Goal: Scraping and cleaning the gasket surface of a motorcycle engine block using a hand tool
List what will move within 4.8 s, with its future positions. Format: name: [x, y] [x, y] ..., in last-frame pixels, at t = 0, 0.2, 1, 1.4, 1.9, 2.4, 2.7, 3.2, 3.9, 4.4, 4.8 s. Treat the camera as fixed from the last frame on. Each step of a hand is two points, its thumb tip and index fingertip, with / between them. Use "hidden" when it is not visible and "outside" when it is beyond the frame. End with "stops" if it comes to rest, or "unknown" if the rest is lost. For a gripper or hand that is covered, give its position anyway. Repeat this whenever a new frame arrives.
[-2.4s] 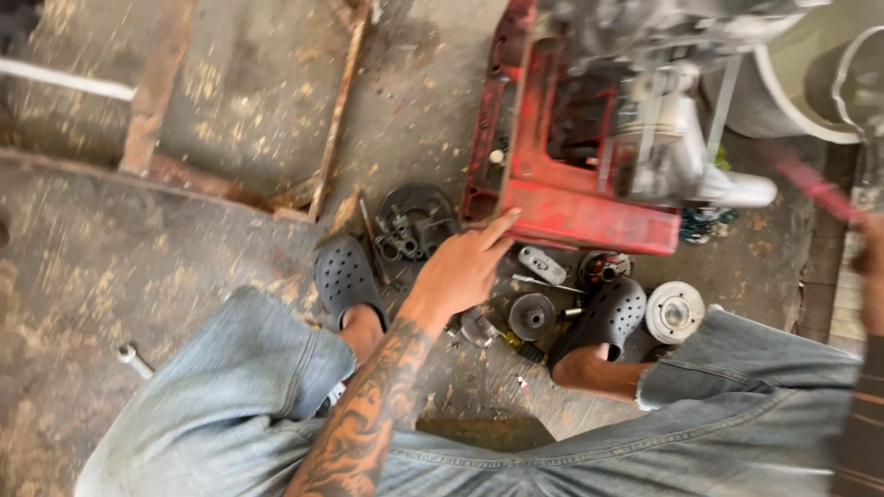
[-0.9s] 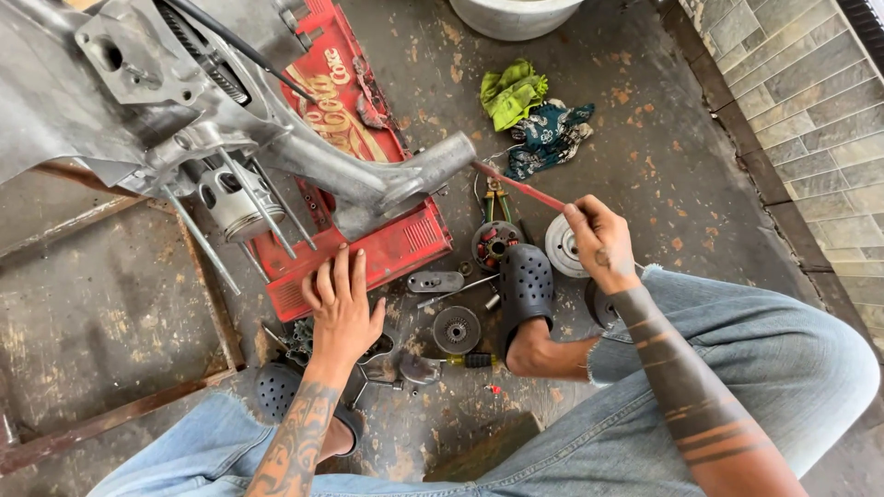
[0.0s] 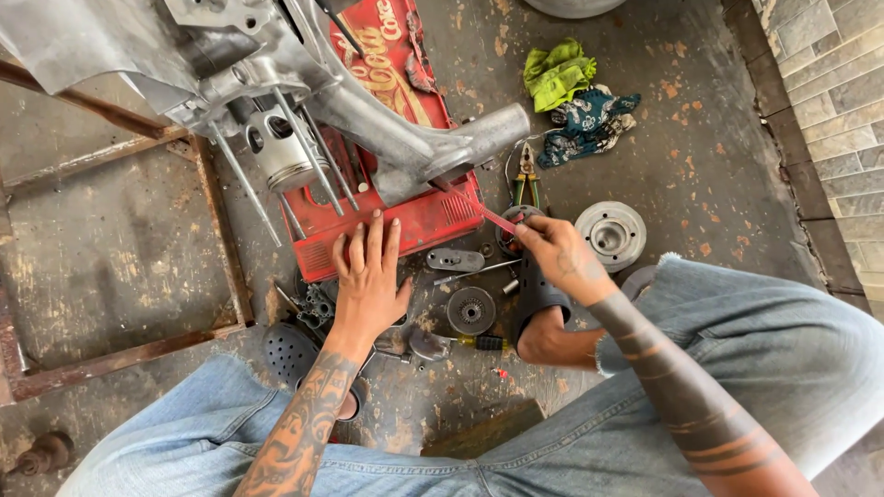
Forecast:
red-handled wire brush: [486, 213] [509, 197] [522, 203] [483, 208] [457, 185] [464, 183] [459, 197] [469, 190] [437, 112] [452, 105] [355, 73]
left hand: [406, 278]/[397, 220] [407, 281]/[398, 221] [409, 283]/[398, 221] [404, 272]/[387, 219] [398, 280]/[367, 221] [401, 289]/[372, 225] [398, 291]/[370, 227] [401, 291]/[373, 227] stops
right hand: [527, 225]/[527, 241] [537, 209]/[536, 231] [570, 212]/[576, 231] [533, 222]/[510, 203] [529, 240]/[483, 197] [538, 226]/[493, 195] [517, 235]/[483, 200] [504, 213]/[486, 191] [478, 133]/[465, 110] [493, 132]/[480, 112] [420, 91]/[394, 79]

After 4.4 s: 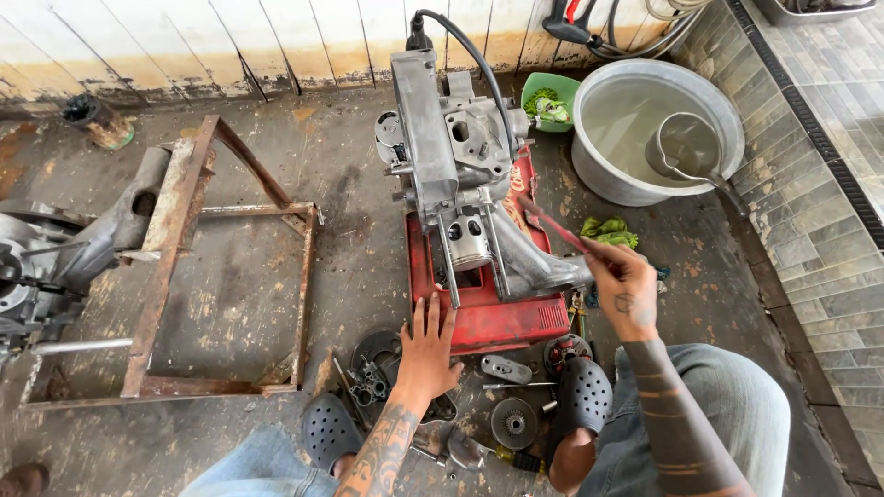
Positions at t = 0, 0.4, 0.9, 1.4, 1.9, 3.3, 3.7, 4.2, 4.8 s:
red-handled wire brush: [559, 229] [517, 194] [545, 209] [591, 179] [560, 184] [566, 184] [569, 178] [553, 207] [543, 216]
right hand: [586, 255]/[579, 239] [558, 215]/[543, 204] [587, 238]/[569, 223] [627, 199]/[617, 184] [610, 202]/[599, 185] [605, 213]/[595, 191] [614, 204]/[604, 185] [573, 235]/[569, 222] [555, 238]/[552, 229]

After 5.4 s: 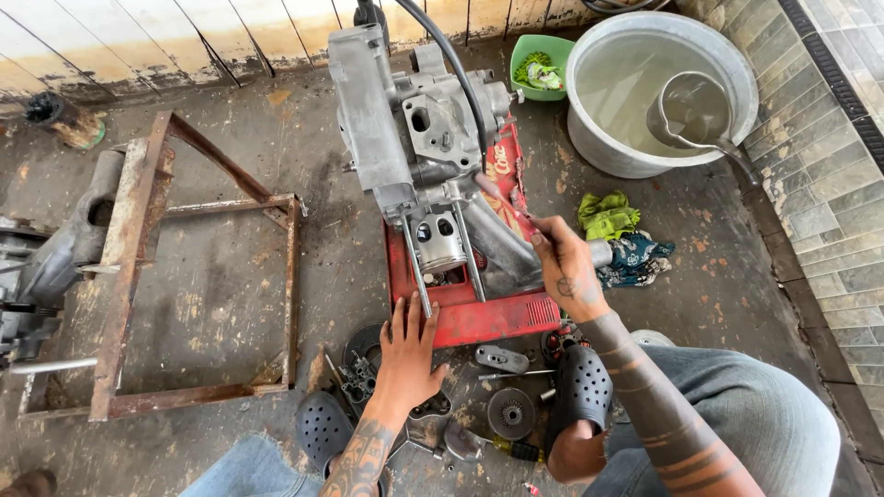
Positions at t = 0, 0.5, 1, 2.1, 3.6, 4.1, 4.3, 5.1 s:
red-handled wire brush: [511, 207] [500, 212] [508, 226] [513, 217] [514, 214] [518, 211] [515, 209] [517, 220]
right hand: [537, 238]/[533, 230] [530, 238]/[522, 228] [541, 250]/[528, 237] [538, 238]/[532, 225] [542, 232]/[537, 222] [554, 226]/[549, 217] [554, 219]/[546, 212] [550, 220]/[545, 216]

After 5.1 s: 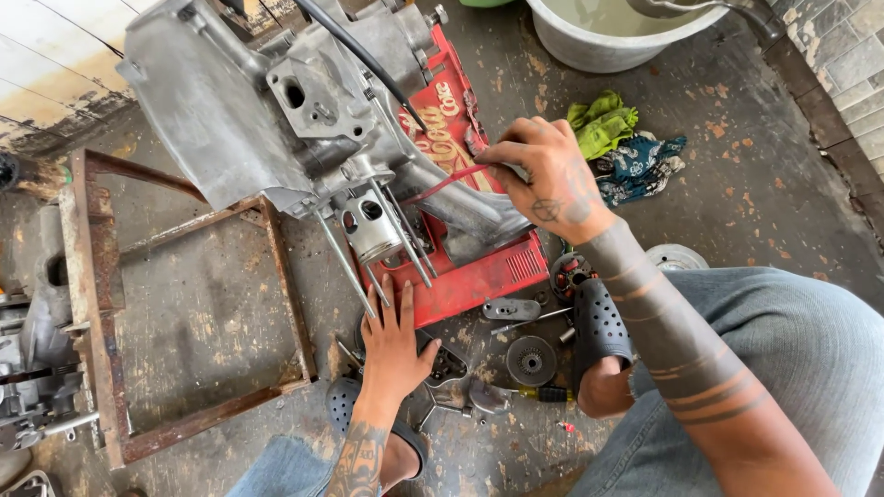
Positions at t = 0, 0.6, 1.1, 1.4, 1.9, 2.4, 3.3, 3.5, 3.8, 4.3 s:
red-handled wire brush: [453, 178] [467, 154] [449, 169] [448, 168] [443, 179] [443, 205] [426, 206] [425, 188] [433, 195] [439, 194]
right hand: [490, 167]/[483, 165] [507, 147]/[498, 139] [495, 151]/[491, 151] [496, 147]/[489, 148] [493, 177]/[488, 178] [480, 231]/[489, 222] [456, 229]/[457, 222] [461, 213]/[461, 206] [469, 226]/[463, 214] [481, 229]/[469, 212]

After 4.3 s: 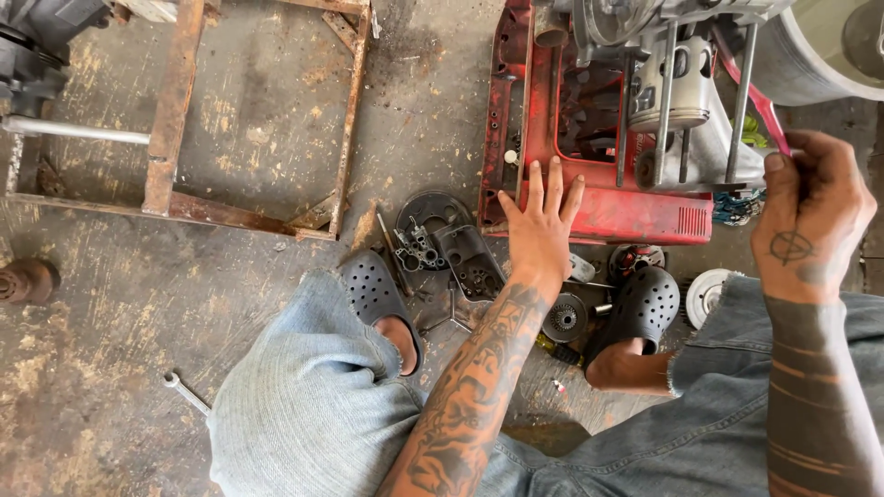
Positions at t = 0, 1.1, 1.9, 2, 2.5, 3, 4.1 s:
red-handled wire brush: [761, 105] [808, 139] [759, 94] [750, 96] [741, 72] [755, 105] [721, 88]
left hand: [553, 247]/[576, 174] [549, 252]/[575, 177] [554, 259]/[571, 179] [554, 259]/[570, 179] [550, 258]/[570, 178] [550, 254]/[569, 177] [641, 152]/[610, 124]
right hand: [783, 162]/[790, 139] [841, 212]/[834, 174] [784, 150]/[771, 107] [772, 165]/[767, 101] [756, 149]/[757, 86] [786, 162]/[773, 110] [777, 102]/[778, 81]

